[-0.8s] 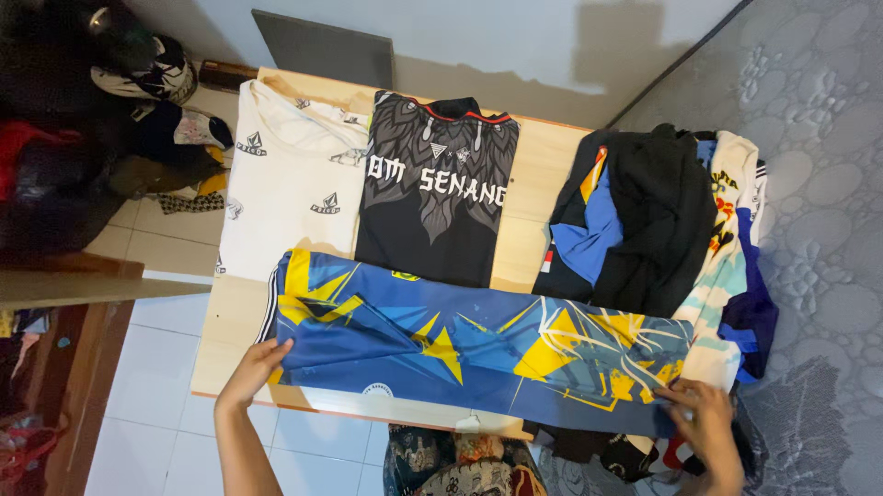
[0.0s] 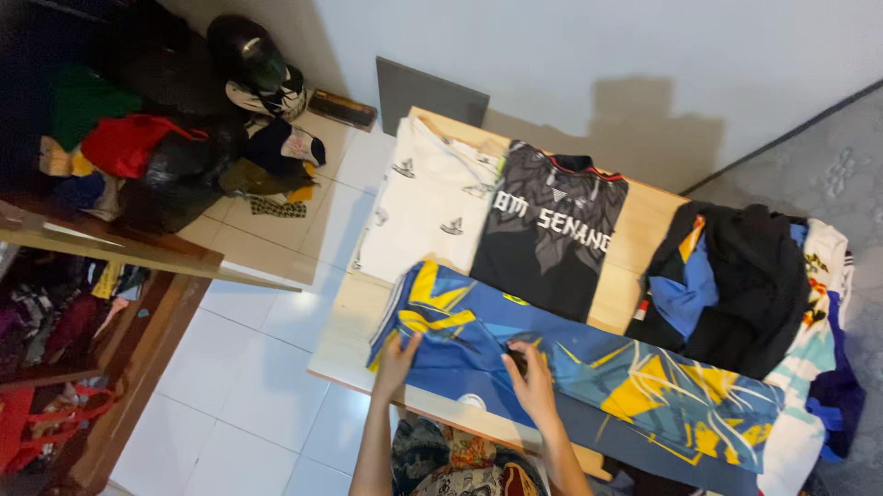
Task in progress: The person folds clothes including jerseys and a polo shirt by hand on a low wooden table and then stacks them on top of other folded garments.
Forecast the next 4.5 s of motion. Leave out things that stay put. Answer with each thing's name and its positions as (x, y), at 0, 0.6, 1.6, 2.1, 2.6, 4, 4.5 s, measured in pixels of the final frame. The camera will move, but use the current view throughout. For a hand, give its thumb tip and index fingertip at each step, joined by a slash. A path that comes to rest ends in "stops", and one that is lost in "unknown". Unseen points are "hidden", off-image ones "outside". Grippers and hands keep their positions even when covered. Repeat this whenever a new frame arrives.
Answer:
blue and yellow jersey: (568, 375) (574, 367) (561, 367) (565, 366) (561, 366) (605, 396) (608, 397)
left hand: (419, 334)/(419, 337) (430, 354)/(432, 352) (427, 285)/(411, 242) (428, 293)/(422, 251) (407, 304)/(423, 265) (720, 372)/(728, 330) (707, 359)/(706, 350)
right hand: (504, 359)/(513, 349) (492, 370)/(488, 367) (397, 373)/(424, 332) (394, 380)/(412, 337) (418, 366)/(415, 357) (646, 444)/(645, 435) (646, 446)/(649, 440)

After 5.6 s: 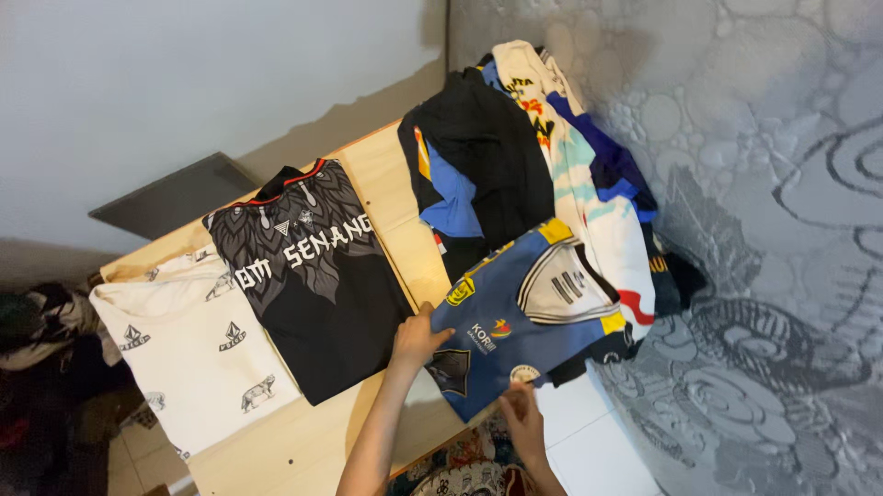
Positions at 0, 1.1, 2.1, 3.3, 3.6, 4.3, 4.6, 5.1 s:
blue and yellow jersey: (513, 320) (475, 397) (276, 240) (311, 285) stops
white jersey with colorful print: (586, 193) (586, 193) (586, 193) (586, 193) (586, 193) (586, 193) (571, 197) (567, 205)
left hand: (450, 332)/(430, 314) (440, 413)/(445, 398) (301, 337)/(287, 309) (334, 367)/(294, 364) (349, 369)/(323, 367) (501, 345)/(506, 335) (527, 336)/(534, 327) (560, 300)/(585, 278)
right hand: (502, 399)/(506, 389) (522, 454)/(522, 433) (429, 284)/(422, 267) (420, 327)/(428, 295) (449, 331)/(449, 315) (579, 279)/(588, 267) (589, 268)/(595, 255) (587, 305)/(581, 299)

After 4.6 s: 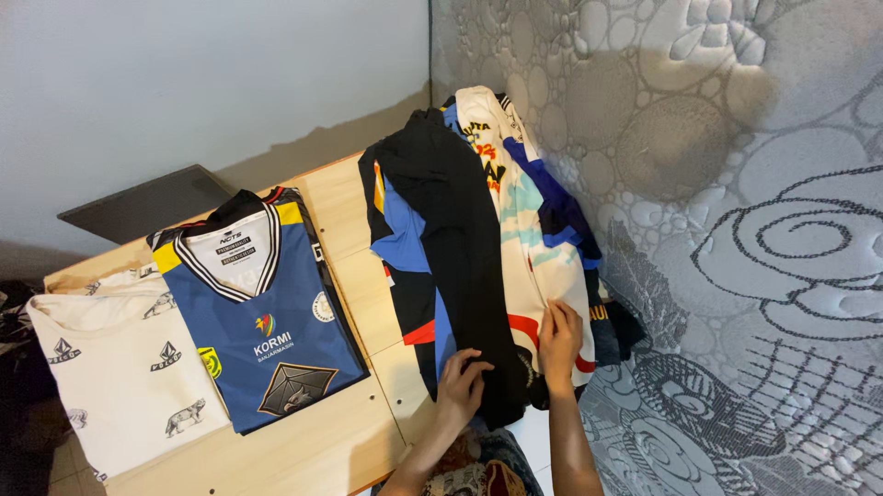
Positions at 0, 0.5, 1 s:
white jersey with colorful print: (531, 241) (525, 249) (507, 303)
left hand: (479, 376)/(487, 367) (511, 344)/(535, 324) (473, 300)/(485, 271)
right hand: (546, 311)/(553, 300) (542, 348)/(538, 342) (522, 464)/(516, 443)

